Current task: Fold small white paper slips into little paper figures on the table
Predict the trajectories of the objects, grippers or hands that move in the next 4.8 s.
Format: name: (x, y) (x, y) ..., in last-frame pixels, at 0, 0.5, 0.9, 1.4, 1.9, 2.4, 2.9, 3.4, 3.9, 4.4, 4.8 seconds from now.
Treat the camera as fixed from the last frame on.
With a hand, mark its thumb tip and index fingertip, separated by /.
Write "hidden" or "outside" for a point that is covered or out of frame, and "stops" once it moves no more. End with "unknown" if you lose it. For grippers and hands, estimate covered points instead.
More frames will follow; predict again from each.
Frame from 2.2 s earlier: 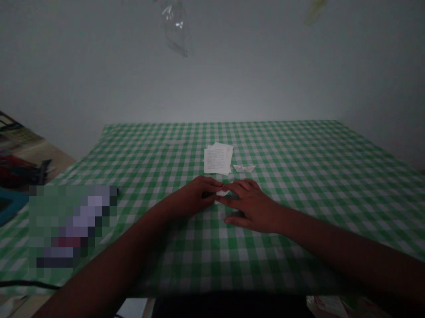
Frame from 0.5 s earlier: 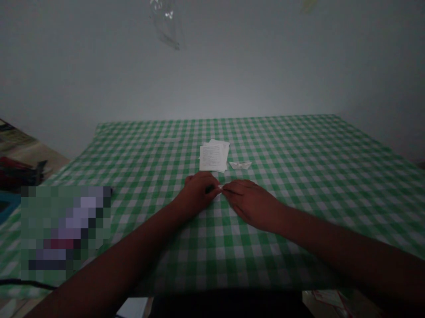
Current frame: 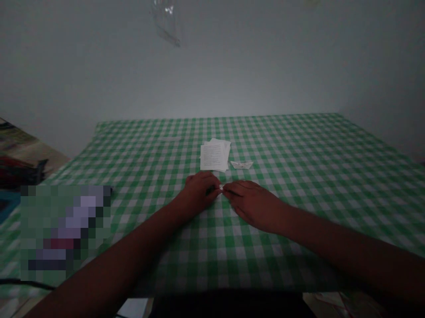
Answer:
folded white paper slip: (221, 188) (222, 189) (225, 188) (226, 190) (225, 197) stops
left hand: (220, 191)/(220, 190) (220, 194)/(223, 186) (221, 196)/(227, 190) (219, 197)/(227, 191) (220, 198)/(228, 191) (221, 200)/(227, 192) (220, 202)/(227, 191) (223, 208)/(227, 190) (225, 211)/(227, 192) stops
right hand: (232, 204)/(221, 196) (238, 197)/(231, 192) (239, 189)/(237, 191) (239, 191)/(234, 193) (231, 196)/(226, 197) (228, 193)/(226, 195) (230, 210)/(226, 192) (229, 198)/(227, 193) (231, 206)/(228, 195) (232, 190)/(236, 187) (234, 181)/(238, 181)

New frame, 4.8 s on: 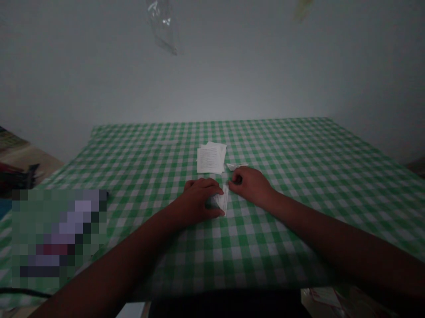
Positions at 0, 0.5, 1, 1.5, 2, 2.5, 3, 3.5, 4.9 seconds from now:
right hand: (231, 183)/(235, 183) (230, 192)/(235, 190) (230, 200)/(234, 197) (231, 189)/(237, 187) (230, 197)/(238, 192) (228, 211)/(235, 204) (229, 215)/(235, 209) (228, 210)/(236, 205) (225, 212)/(234, 204)

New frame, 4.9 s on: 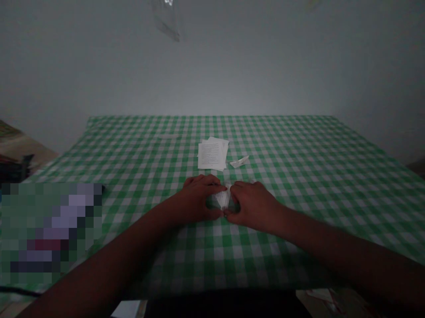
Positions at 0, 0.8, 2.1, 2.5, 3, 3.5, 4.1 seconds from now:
left hand: (221, 215)/(228, 192) (219, 213)/(227, 191) (218, 204)/(222, 197) (221, 208)/(224, 200) (222, 209)/(227, 198) stops
right hand: (226, 210)/(235, 202) (232, 182)/(241, 182) (235, 196)/(228, 196) (232, 209)/(232, 201) (233, 191)/(239, 187) (231, 203)/(238, 197) (229, 212)/(236, 203)

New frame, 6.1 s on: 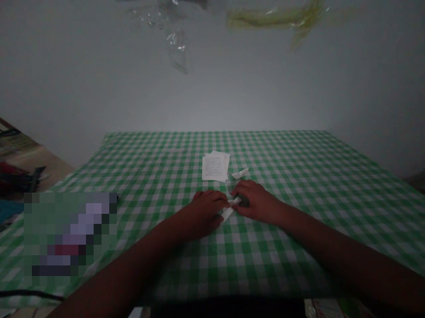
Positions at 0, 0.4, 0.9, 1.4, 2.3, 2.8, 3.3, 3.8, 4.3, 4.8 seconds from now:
left hand: (220, 219)/(232, 209) (217, 213)/(227, 203) (221, 215)/(230, 201) (220, 212)/(227, 203) (222, 214)/(225, 205) (222, 208)/(224, 207) (221, 211)/(225, 206) (223, 209)/(224, 208) stops
right hand: (235, 206)/(233, 198) (235, 209)/(232, 198) (236, 208)/(234, 199) (236, 203)/(239, 201) (236, 207)/(238, 205) (244, 208)/(244, 209) (244, 207)/(243, 209) (241, 207)/(240, 207) (237, 208)/(240, 208) (242, 208)/(245, 208)

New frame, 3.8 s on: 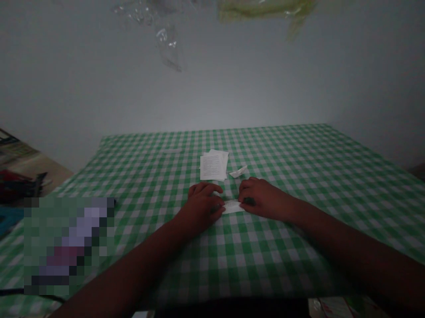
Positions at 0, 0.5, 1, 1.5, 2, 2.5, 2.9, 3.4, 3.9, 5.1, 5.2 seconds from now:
folded white paper slip: (232, 207) (231, 206) (231, 207) (231, 207) (232, 207) (232, 203) (231, 203) (229, 203) (229, 203) stops
left hand: (222, 209)/(224, 208) (223, 208)/(223, 208) (220, 209)/(222, 208) (220, 210)/(221, 209) (220, 218)/(222, 208) (218, 208)/(221, 208) (223, 210)/(223, 209) (219, 204)/(221, 204) (221, 208)/(220, 206) (221, 200)/(224, 200) (223, 201)/(226, 201)
right hand: (241, 206)/(240, 206) (236, 207)/(240, 207) (242, 207)/(244, 207) (241, 205)/(241, 205) (243, 204)/(244, 206) (240, 212)/(240, 207) (235, 208)/(238, 207) (234, 206)/(238, 208) (233, 205)/(238, 207) (231, 201)/(225, 197) (231, 201)/(228, 199)

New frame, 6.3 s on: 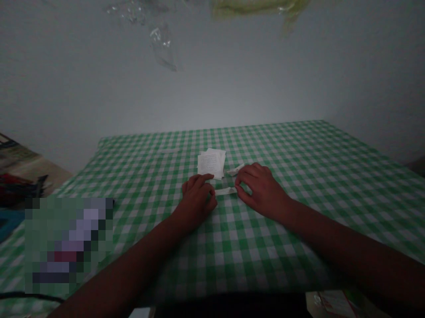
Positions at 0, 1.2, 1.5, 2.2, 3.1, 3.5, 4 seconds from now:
right hand: (238, 188)/(237, 188) (234, 191)/(233, 192) (233, 192)/(232, 191) (236, 192)/(233, 192) (233, 192)/(232, 191) (233, 192)/(233, 198) (234, 191)/(234, 196)

